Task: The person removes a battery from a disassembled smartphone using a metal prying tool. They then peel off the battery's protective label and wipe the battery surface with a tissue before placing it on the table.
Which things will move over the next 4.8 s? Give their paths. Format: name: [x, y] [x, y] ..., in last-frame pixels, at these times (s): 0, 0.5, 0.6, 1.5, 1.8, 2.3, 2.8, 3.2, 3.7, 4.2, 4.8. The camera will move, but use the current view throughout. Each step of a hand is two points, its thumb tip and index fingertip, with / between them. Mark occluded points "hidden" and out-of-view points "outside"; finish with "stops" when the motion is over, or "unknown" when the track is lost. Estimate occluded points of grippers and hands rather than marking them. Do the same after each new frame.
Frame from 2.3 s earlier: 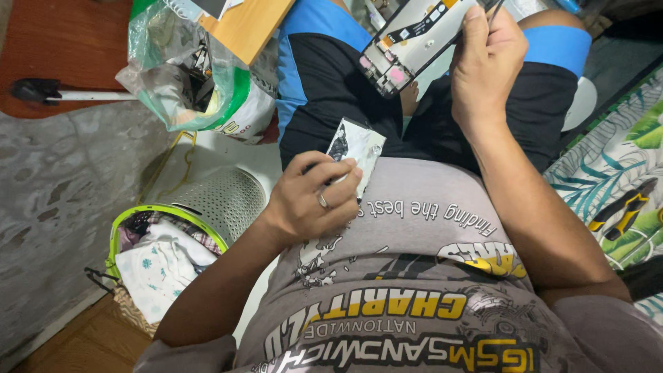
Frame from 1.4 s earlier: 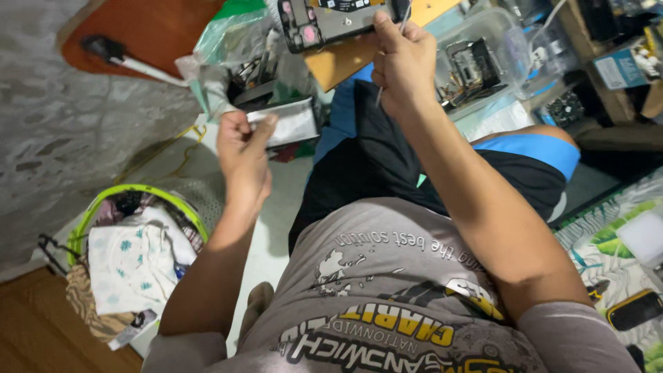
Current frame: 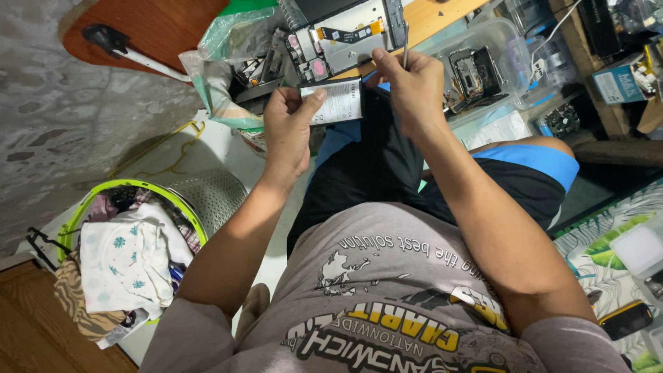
disassembled smartphone frame: [345, 39] [365, 43] stops
flat phone battery: [333, 102] [360, 121] [367, 122] [421, 137] [429, 136] [439, 146] [451, 136] [445, 122] [453, 116] [454, 108] [472, 102]
thin metal prying tool: [406, 50] [406, 86] [414, 88] [453, 116] [468, 117] [483, 122] [482, 122] [486, 116] [484, 117] [497, 117] [514, 116]
left hand: [318, 93]/[307, 93] [341, 111]/[334, 105] [348, 114]/[341, 106] [413, 123]/[414, 122] [423, 124]/[423, 122] [436, 119]/[438, 124] [444, 121]/[442, 114] [432, 106]/[436, 106] [446, 105]/[444, 103] [441, 93]/[443, 94] [462, 113]/[459, 125]
right hand: [376, 49]/[374, 67] [384, 101]/[384, 106] [389, 103]/[388, 107] [432, 128]/[433, 122] [439, 124]/[440, 118] [453, 130]/[460, 128] [456, 121]/[459, 117] [453, 122]/[453, 123] [456, 115]/[458, 116] [467, 112]/[468, 119] [484, 109]/[477, 120]

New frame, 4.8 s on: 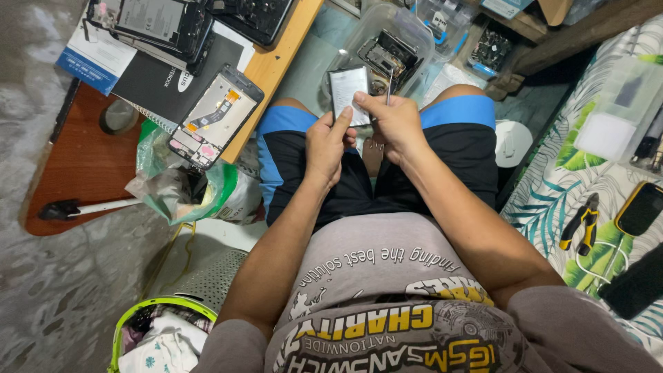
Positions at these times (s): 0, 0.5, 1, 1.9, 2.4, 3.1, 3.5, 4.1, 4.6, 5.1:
flat phone battery: [350, 96] [347, 92] [338, 91] [312, 93] [315, 87] [320, 78] [317, 90] [354, 117] [342, 117] [341, 123]
thin metal prying tool: [390, 89] [385, 97] [382, 97] hidden hidden hidden hidden [555, 193] hidden hidden
left hand: [348, 109]/[355, 118] [344, 107]/[352, 112] [339, 113]/[343, 127] [305, 88]/[314, 88] [293, 68]/[305, 68] [294, 60]/[302, 34] [295, 57]/[305, 59] [339, 70]/[343, 95] [341, 77]/[385, 64] [348, 72]/[407, 80]
right hand: [360, 97]/[362, 109] [356, 108]/[358, 109] [356, 109]/[356, 112] [334, 112]/[339, 117] [329, 102]/[334, 108] [344, 91]/[344, 89] [428, 102]/[421, 102] [549, 199]/[552, 200] [570, 211]/[585, 207] [410, 105]/[413, 86]

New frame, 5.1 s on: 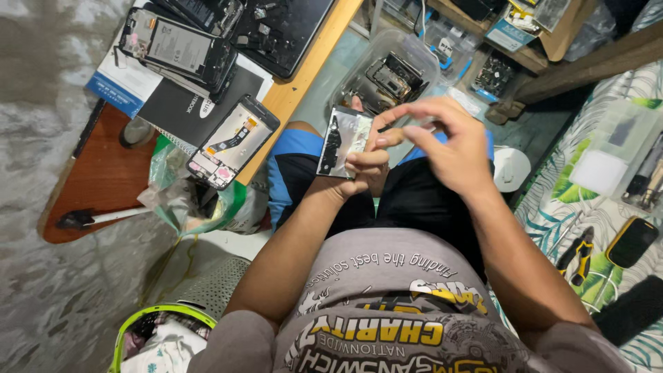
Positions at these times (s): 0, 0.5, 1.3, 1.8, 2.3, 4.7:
flat phone battery: [345, 144] [343, 148] [354, 142] [348, 140] [348, 146] [310, 167]
left hand: [352, 98]/[406, 107] [350, 100]/[379, 129] [366, 138]/[370, 131] [356, 134]/[362, 126] [354, 134]/[359, 131] [323, 159]/[318, 149]
right hand: [409, 130]/[411, 113] [369, 142]/[367, 130] [373, 124]/[372, 125] [373, 127]/[366, 117] [367, 135]/[368, 127] unknown

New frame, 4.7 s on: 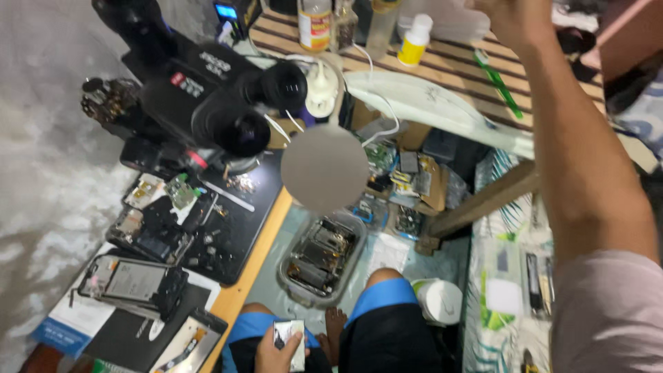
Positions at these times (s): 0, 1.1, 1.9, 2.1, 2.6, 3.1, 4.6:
flat phone battery: [289, 345] [314, 328] [314, 327] [313, 326] [307, 324] [298, 327] [340, 302]
white tape roll: hidden [355, 335] [347, 317] [346, 318] [342, 331] [347, 329] hidden
left hand: [299, 334]/[293, 324] [331, 340]/[330, 325] [335, 337]/[325, 323] [336, 338]/[325, 325] [324, 330]/[319, 328] [326, 336]/[309, 315] [339, 302]/[337, 270]

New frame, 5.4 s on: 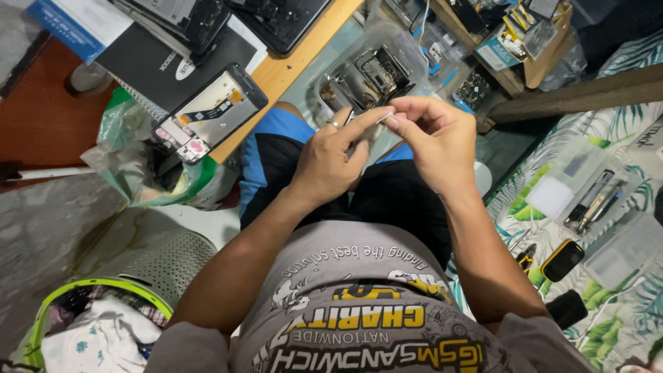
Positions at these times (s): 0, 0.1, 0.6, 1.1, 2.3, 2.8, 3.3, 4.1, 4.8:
flat phone battery: [365, 135] [368, 134] [347, 128] [358, 128] [363, 134] [371, 141] [367, 146] [352, 148] [348, 125]
small white tape piece: [387, 117] [390, 118] [403, 130] [396, 122] [378, 114] [386, 118] [382, 121] [364, 131] hidden
left hand: [366, 142]/[385, 105] [364, 141]/[386, 103] [345, 116]/[329, 69] [358, 123]/[351, 95] [361, 127]/[352, 97] [366, 136]/[361, 107] [373, 126]/[360, 112] [358, 122]/[348, 111] [364, 131]/[336, 104]
right hand: [393, 121]/[395, 105] [396, 122]/[395, 113] [410, 131]/[411, 126] [399, 130]/[403, 119] [384, 119]/[388, 114] [387, 119]/[402, 102] [397, 111]/[389, 115] [362, 147]/[367, 128] [368, 133]/[374, 126]

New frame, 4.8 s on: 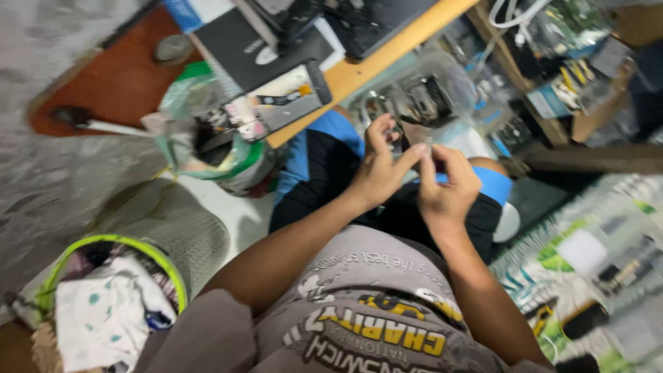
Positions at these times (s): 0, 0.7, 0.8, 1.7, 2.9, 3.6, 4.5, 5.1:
disassembled smartphone frame: [279, 100] [279, 100] [279, 100] [279, 100] [279, 100] [279, 100] [272, 114] [373, 135]
flat phone battery: [414, 138] [489, 132] [528, 132] [641, 101] hidden [507, 131] stops
left hand: [420, 149]/[398, 119] [407, 143]/[407, 153] [407, 142]/[410, 147] [341, 184]/[347, 170] [395, 196]/[398, 183] [338, 221]/[332, 207] [227, 131]/[239, 113] [338, 109]/[398, 116]
right hand: [424, 151]/[431, 147] [424, 164]/[421, 166] [427, 170]/[424, 164] [596, 128]/[601, 127] [403, 118]/[398, 119] [345, 100]/[337, 106] [342, 127]/[337, 124] [373, 196]/[376, 177]

